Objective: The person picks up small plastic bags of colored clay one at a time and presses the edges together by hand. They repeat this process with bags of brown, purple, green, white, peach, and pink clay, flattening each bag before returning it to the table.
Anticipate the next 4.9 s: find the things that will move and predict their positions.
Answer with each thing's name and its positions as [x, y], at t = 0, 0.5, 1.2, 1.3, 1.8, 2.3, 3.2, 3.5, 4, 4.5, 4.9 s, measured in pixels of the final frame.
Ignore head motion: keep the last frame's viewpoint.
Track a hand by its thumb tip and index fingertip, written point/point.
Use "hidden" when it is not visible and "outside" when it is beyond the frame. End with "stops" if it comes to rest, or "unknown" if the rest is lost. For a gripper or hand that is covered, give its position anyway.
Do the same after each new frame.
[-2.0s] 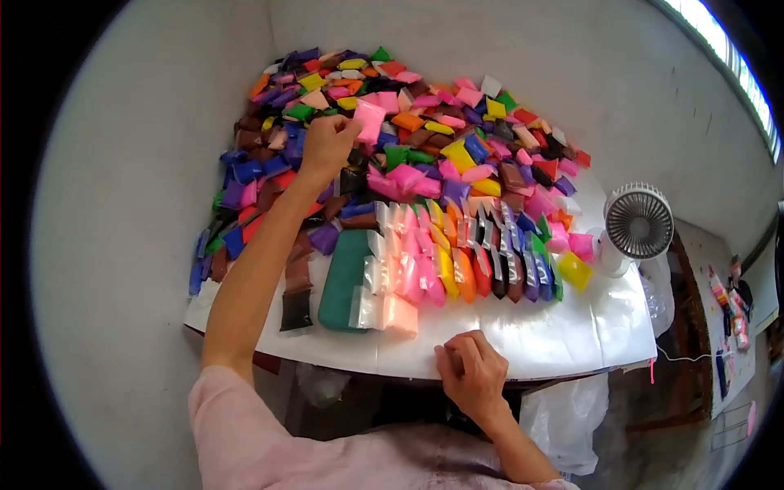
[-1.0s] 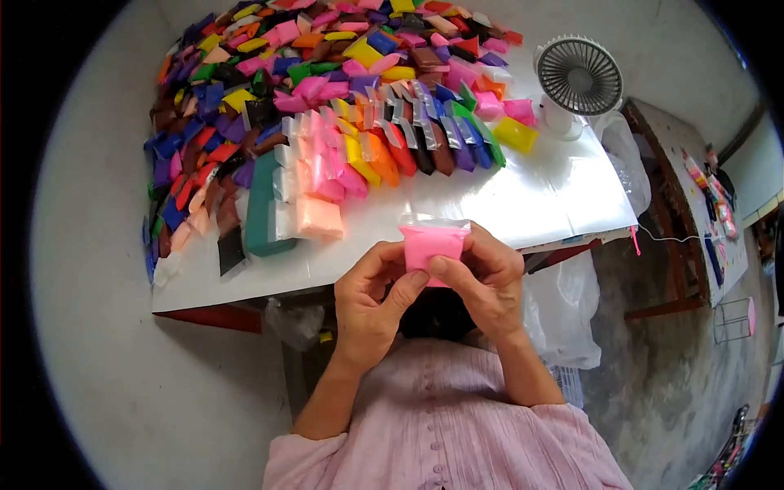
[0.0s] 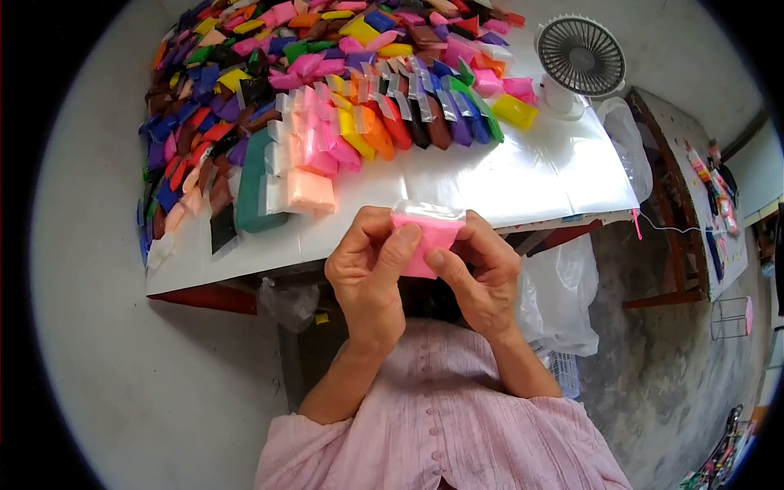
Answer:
light pink clay bag: [425, 241] [430, 239] [419, 232] [441, 232] [437, 231] [430, 234] [405, 225] [429, 224] [418, 229] stops
left hand: [408, 231]/[406, 227] [411, 222]/[418, 218] [423, 251]/[410, 214] [421, 255]/[419, 220] [422, 251]/[419, 238] [418, 255]/[416, 248] [390, 243]/[397, 243] [405, 249]/[411, 245] [396, 257]/[394, 253] [402, 257]/[399, 256] [406, 262]/[397, 268]
right hand: [425, 250]/[431, 242] [423, 252]/[436, 257] [431, 240]/[432, 229] [428, 247]/[426, 232] [439, 236]/[431, 236] [428, 228]/[430, 236] [437, 218]/[432, 220] [431, 219]/[428, 242] [437, 240]/[450, 251] [433, 258]/[444, 253] [442, 258]/[450, 263]

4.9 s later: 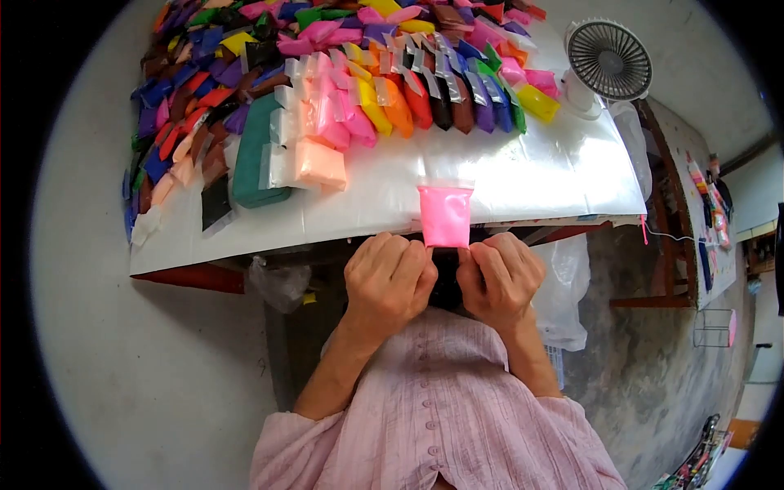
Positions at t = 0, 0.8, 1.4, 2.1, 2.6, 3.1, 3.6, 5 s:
light pink clay bag: [445, 217] [368, 159] [332, 150] [340, 156] stops
hot pink clay bag: [295, 47] [295, 47] [295, 47] [295, 47] [295, 47] [310, 31] [337, 7] [488, 209]
left hand: [425, 250]/[417, 256] [328, 219]/[323, 199] [317, 199]/[305, 171] [258, 208]/[259, 183] [225, 66]/[235, 57] [330, 37]/[322, 18] outside [469, 185]/[484, 164]
right hand: [463, 248]/[474, 254] [367, 184]/[382, 164] [350, 190]/[354, 154] [378, 191]/[384, 164] [428, 173]/[433, 168] [429, 171]/[434, 166] [430, 168]/[437, 167] [522, 207]/[500, 219]

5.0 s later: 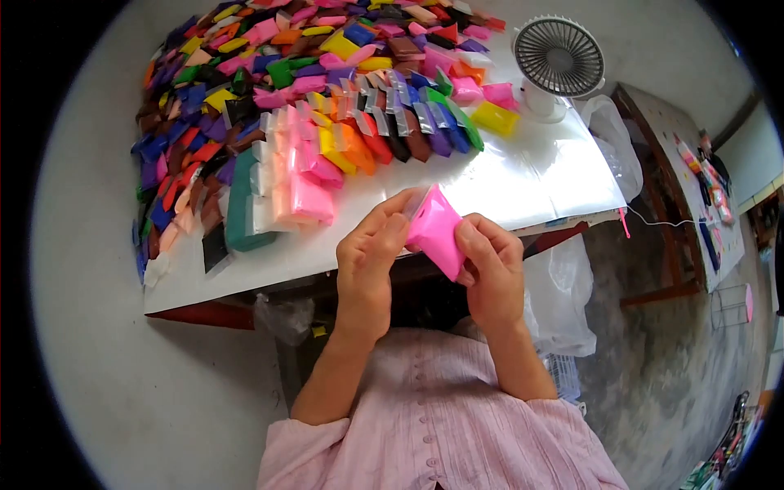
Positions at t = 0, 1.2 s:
hot pink clay bag: [437, 232] [423, 249]
left hand: [396, 215]/[419, 192] [410, 248]/[407, 227]
right hand: [460, 226]/[444, 239] [427, 242]/[438, 251]

